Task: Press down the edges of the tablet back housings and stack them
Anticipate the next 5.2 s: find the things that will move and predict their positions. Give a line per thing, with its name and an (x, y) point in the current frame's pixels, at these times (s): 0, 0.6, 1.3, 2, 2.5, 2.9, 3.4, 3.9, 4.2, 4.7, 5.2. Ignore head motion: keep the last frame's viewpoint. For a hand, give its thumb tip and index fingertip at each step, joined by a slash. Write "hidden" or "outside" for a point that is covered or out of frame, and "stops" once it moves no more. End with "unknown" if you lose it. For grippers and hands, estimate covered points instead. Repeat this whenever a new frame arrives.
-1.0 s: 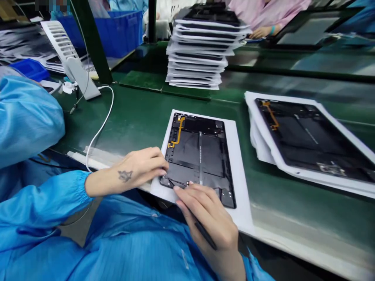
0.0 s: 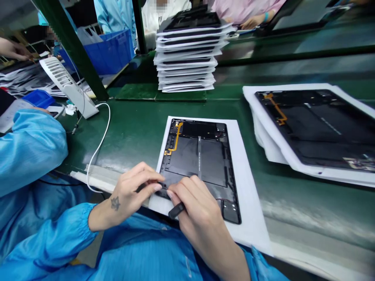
black tweezers: (175, 207) (175, 217) (166, 217) hidden hidden hidden hidden (254, 241) (202, 241) (231, 253) (195, 205)
left hand: (158, 183)/(164, 181) (158, 179)/(160, 184) (144, 187)/(156, 180) (143, 186)/(152, 181) (162, 197)/(168, 172) (164, 198)/(170, 173) (164, 199)/(171, 176) (148, 193)/(162, 188) (153, 199)/(163, 191) (155, 198)/(168, 192) (160, 202)/(170, 192)
right hand: (177, 190)/(169, 200) (181, 195)/(165, 187) (172, 198)/(160, 185) (179, 209)/(175, 184) (179, 199)/(161, 189) (180, 198)/(164, 191) (166, 198)/(168, 199) (231, 217)/(197, 195) (184, 217)/(171, 206) (204, 220)/(189, 211) (176, 195)/(168, 199)

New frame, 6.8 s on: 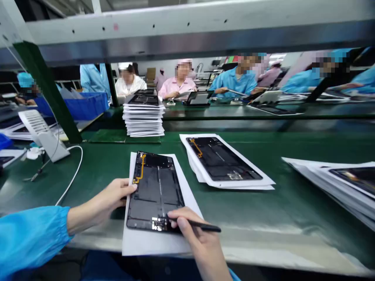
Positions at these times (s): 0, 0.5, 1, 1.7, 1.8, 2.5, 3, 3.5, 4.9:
black tablet back housing on white foam sheet: (156, 190) (153, 90) (146, 97) (143, 101) stops
black tablet back housing on white foam sheet: (221, 158) (221, 158) (221, 158) (217, 159) (218, 161) (209, 159) (156, 194) stops
black tweezers: (193, 224) hidden hidden (227, 188) (226, 191) (243, 183) (204, 271) (169, 265) (143, 237)
left hand: (142, 183)/(142, 183) (146, 82)/(144, 84) (157, 107)/(160, 101) (176, 182)/(186, 184) (178, 180)/(187, 183) (202, 156)/(202, 156) (137, 193)/(139, 183) (125, 242)/(126, 240) (129, 219)/(132, 220)

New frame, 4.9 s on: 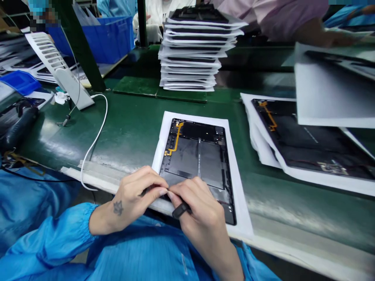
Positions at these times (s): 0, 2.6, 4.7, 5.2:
black tablet back housing on white foam sheet: hidden hidden (344, 163) (333, 159)
black tweezers: (179, 207) (166, 218) hidden hidden
left hand: (163, 185)/(167, 188) (141, 188)/(155, 184) (337, 109)/(328, 102) (329, 113)/(320, 107)
right hand: (172, 190)/(168, 198) (167, 205)/(159, 193) unknown

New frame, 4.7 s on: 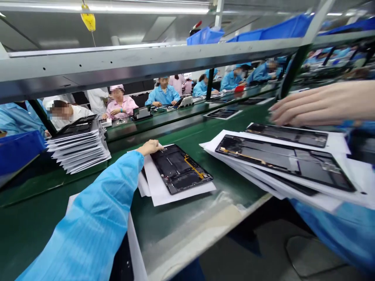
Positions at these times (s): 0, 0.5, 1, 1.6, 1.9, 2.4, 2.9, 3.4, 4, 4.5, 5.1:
black tablet back housing on white foam sheet: (180, 168) (177, 168) (173, 171) (165, 176) stops
left hand: (161, 147)/(158, 145) (160, 150)/(158, 147) (144, 157)/(145, 153) outside outside outside outside/(60, 266) outside/(61, 270) outside/(64, 273) outside/(54, 270) outside/(58, 271)

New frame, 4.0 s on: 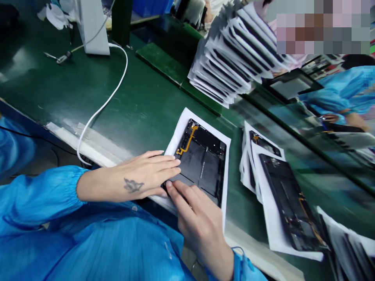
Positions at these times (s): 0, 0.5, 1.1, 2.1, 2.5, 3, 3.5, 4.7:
black tweezers: hidden hidden hidden (220, 224) outside (241, 239) hidden hidden
left hand: (169, 192)/(182, 173) (167, 193)/(187, 170) (171, 192)/(185, 172) (147, 180)/(162, 173) (147, 183)/(162, 182) (156, 184)/(173, 173) (164, 192)/(183, 171) (168, 193)/(182, 173)
right hand: (178, 195)/(166, 185) (186, 191)/(172, 183) (176, 195)/(166, 188) (206, 211)/(209, 203) (277, 276)/(231, 230) (220, 222)/(224, 194) (180, 195)/(171, 185) (179, 197)/(168, 185)

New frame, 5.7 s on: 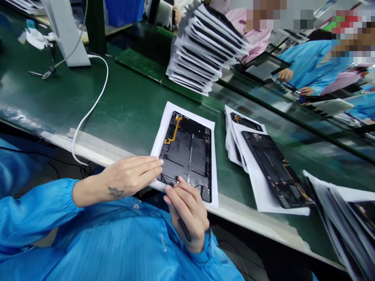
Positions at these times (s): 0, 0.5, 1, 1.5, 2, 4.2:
black tweezers: (182, 222) (213, 217) (192, 182) (194, 189) (210, 206) (252, 195)
left hand: (152, 176)/(161, 170) (157, 184)/(165, 174) (157, 186)/(166, 174) (154, 176)/(162, 172) (165, 182)/(170, 176) (220, 90)/(236, 91)
right hand: (167, 195)/(162, 189) (191, 197)/(191, 187) (175, 175)/(168, 175) (178, 178)/(171, 179) (190, 190)/(182, 188) (238, 187)/(234, 175)

